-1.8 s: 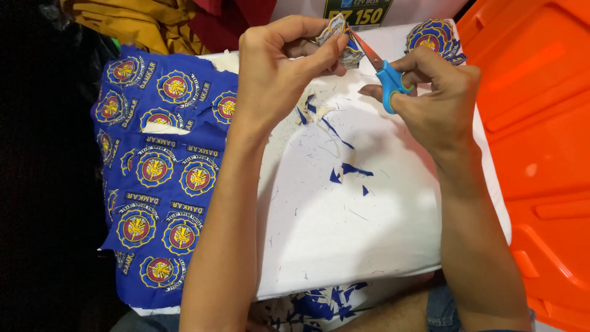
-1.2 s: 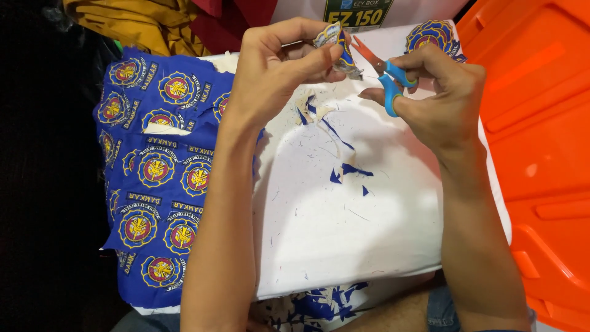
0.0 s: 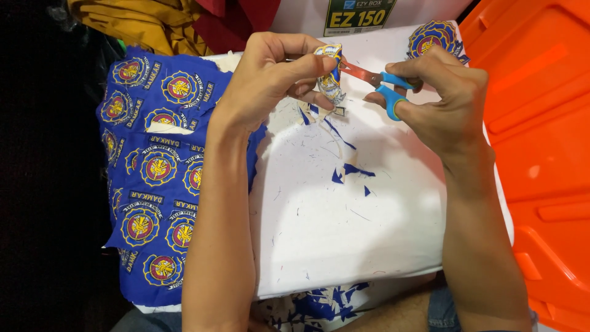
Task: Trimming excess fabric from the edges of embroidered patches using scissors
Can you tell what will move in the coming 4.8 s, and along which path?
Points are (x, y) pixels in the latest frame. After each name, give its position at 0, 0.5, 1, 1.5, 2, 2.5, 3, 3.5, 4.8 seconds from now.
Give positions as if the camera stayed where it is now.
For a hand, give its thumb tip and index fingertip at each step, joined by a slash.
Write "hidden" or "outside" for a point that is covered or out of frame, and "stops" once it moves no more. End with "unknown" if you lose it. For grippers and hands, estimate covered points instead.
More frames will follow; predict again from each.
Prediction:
blue-handled scissors: (380, 82) (379, 82) (395, 73) (417, 45) (449, 40) (440, 41) (437, 39) (441, 51) (409, 54)
embroidered DAMKAR patch: (331, 72) (331, 71) (332, 64) (363, 84) (378, 54) (370, 71) (366, 71) (372, 84) (353, 73)
left hand: (336, 62)/(331, 75) (336, 62)/(334, 73) (339, 60)/(339, 60) (349, 81)/(362, 76) (365, 61)/(362, 60) (359, 64)/(359, 63) (352, 42)/(344, 71) (361, 55)/(355, 79) (345, 54)/(346, 57)
right hand: (363, 95)/(392, 76) (363, 95)/(392, 78) (364, 98)/(402, 74) (372, 82)/(393, 59) (392, 62)/(430, 46) (387, 68)/(417, 47) (381, 68)/(416, 48) (391, 83)/(420, 57) (364, 78)/(397, 64)

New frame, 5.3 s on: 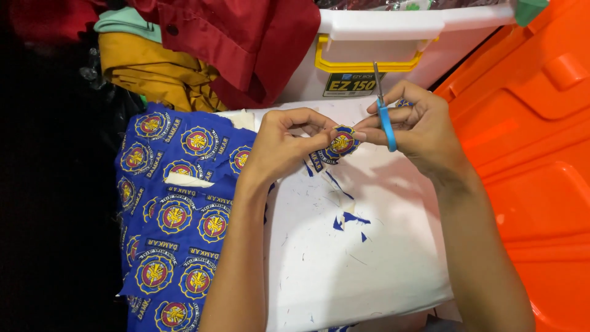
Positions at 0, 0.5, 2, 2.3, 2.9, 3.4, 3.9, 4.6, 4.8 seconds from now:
blue-handled scissors: (383, 108) (395, 106) (354, 141) (352, 139) (388, 108) (395, 103) (396, 104) (403, 102) (406, 105)
embroidered DAMKAR patch: (339, 144) (342, 140) (334, 98) (334, 98) (333, 97) (349, 108) (349, 109) (358, 112) (360, 116)
left hand: (333, 135)/(336, 126) (346, 146)/(345, 123) (336, 116)/(322, 80) (334, 114)/(320, 79) (335, 112)/(319, 78) (351, 125)/(341, 92) (340, 111)/(339, 104) (347, 116)/(349, 107) (351, 115)/(345, 102)
right hand: (355, 136)/(370, 113) (360, 130)/(375, 111) (359, 171)/(343, 163) (361, 168)/(339, 162) (361, 128)/(368, 115) (359, 113)/(385, 97) (359, 114)/(387, 98) (362, 114)/(392, 98) (363, 114)/(393, 98)

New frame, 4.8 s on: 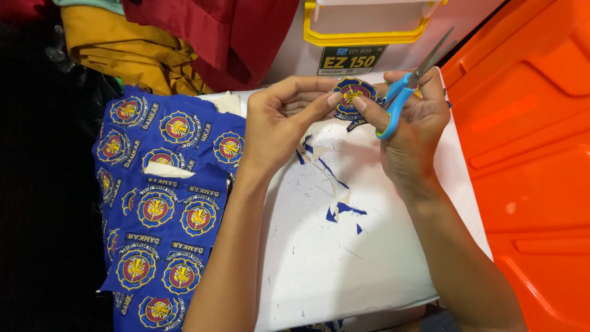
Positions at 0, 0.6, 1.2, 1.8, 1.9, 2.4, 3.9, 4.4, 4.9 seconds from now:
blue-handled scissors: (407, 84) (416, 88) (411, 87) (413, 87) (418, 85) (414, 84) (352, 120) (344, 121) (344, 120)
embroidered DAMKAR patch: (354, 99) (360, 97) (356, 96) (353, 97) (355, 95) (353, 95) (331, 75) stops
left hand: (342, 97)/(337, 82) (346, 97)/(345, 86) (342, 96)/(340, 93) (332, 98)/(332, 93) (331, 95)/(327, 90) (337, 96)/(338, 90) (310, 81)/(310, 81) stops
right hand: (357, 96)/(392, 76) (360, 96)/(395, 76) (350, 97)/(387, 77) (356, 97)/(392, 80) (361, 93)/(397, 76) (356, 95)/(392, 77) (348, 152)/(341, 148) (333, 150)/(343, 148) (332, 148)/(342, 146)

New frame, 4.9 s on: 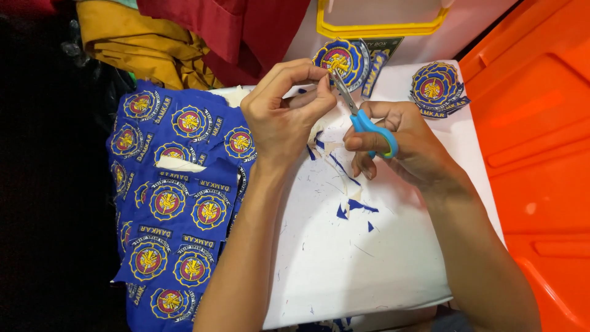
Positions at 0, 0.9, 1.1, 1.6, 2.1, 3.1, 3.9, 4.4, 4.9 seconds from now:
blue-handled scissors: (358, 115) (437, 70) (434, 71) (421, 78) (425, 75) (414, 79) (367, 123) (368, 118) (372, 118)
embroidered DAMKAR patch: (347, 65) (379, 76) (379, 76) (373, 80) (375, 77) (365, 82) (352, 72) stops
left hand: (325, 77)/(322, 75) (356, 92)/(355, 79) (358, 89)/(355, 77) (355, 86)/(355, 84) (354, 86)/(352, 75) (348, 93)/(348, 87) (331, 83)/(330, 81) (331, 85)/(331, 82) (327, 83)/(328, 81)
right hand: (345, 144)/(355, 142) (380, 89)/(419, 73) (376, 88)/(417, 74) (368, 94)/(410, 85) (369, 90)/(414, 82) (362, 96)/(408, 81) (354, 159)/(377, 153) (355, 150)/(376, 147) (360, 150)/(379, 147)

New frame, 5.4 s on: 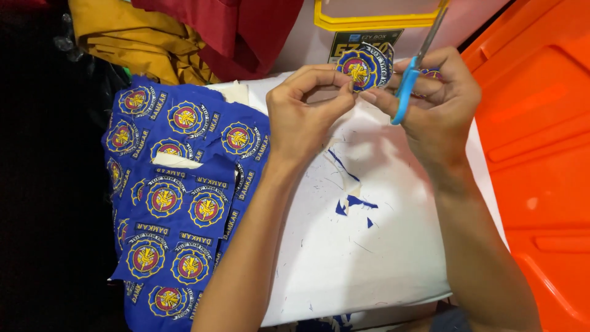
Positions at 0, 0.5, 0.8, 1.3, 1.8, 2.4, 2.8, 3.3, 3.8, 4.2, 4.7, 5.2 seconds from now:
blue-handled scissors: (413, 67) (419, 66) (422, 62) (424, 61) (426, 61) (420, 64) (418, 63) (418, 65) (416, 67) (397, 77) (395, 78) (406, 73)
embroidered DAMKAR patch: (363, 67) (380, 69) (380, 70) (378, 72) (380, 73) (375, 75) (366, 72) (348, 70) (361, 67) (357, 65) (354, 69) (356, 70)
left hand: (351, 90)/(349, 83) (359, 87)/(361, 74) (365, 91)/(368, 79) (364, 90)/(365, 88) (365, 95)/(369, 89) (358, 100)/(363, 91) (352, 96)/(359, 83) (346, 90)/(348, 82) (364, 87)/(363, 76) (358, 84)/(359, 77) (352, 85)/(353, 85) (356, 91)/(358, 79)
right hand: (364, 96)/(407, 74) (380, 84)/(420, 77) (377, 84)/(417, 79) (378, 82)/(408, 75) (380, 78)/(409, 76) (374, 85)/(408, 75) (369, 91)/(403, 77) (374, 96)/(406, 82) (373, 91)/(409, 76) (363, 97)/(397, 80) (362, 96)/(395, 83) (369, 94)/(402, 80)

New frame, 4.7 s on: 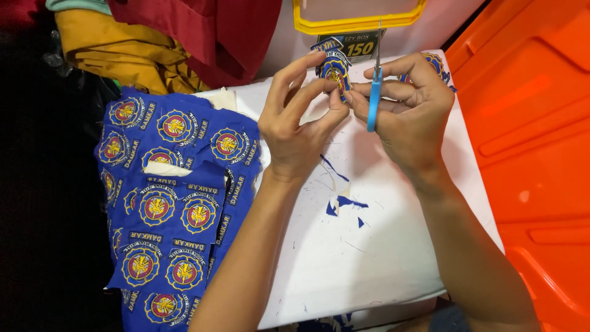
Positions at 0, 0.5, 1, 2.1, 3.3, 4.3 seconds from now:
blue-handled scissors: (377, 77) (387, 72) (384, 102) (373, 104) (362, 113) (369, 99)
embroidered DAMKAR patch: (336, 70) (337, 71) (325, 71) (320, 68) (317, 69) (315, 71)
left hand: (334, 86)/(334, 86) (339, 91)/(339, 80) (326, 85)/(323, 78) (321, 75)/(314, 67) (323, 79)/(314, 60) (319, 80)/(312, 57)
right hand: (346, 97)/(378, 82) (352, 94)/(384, 79) (378, 142)/(380, 127) (365, 140)/(373, 131) (355, 153)/(363, 136) (353, 141)/(368, 118)

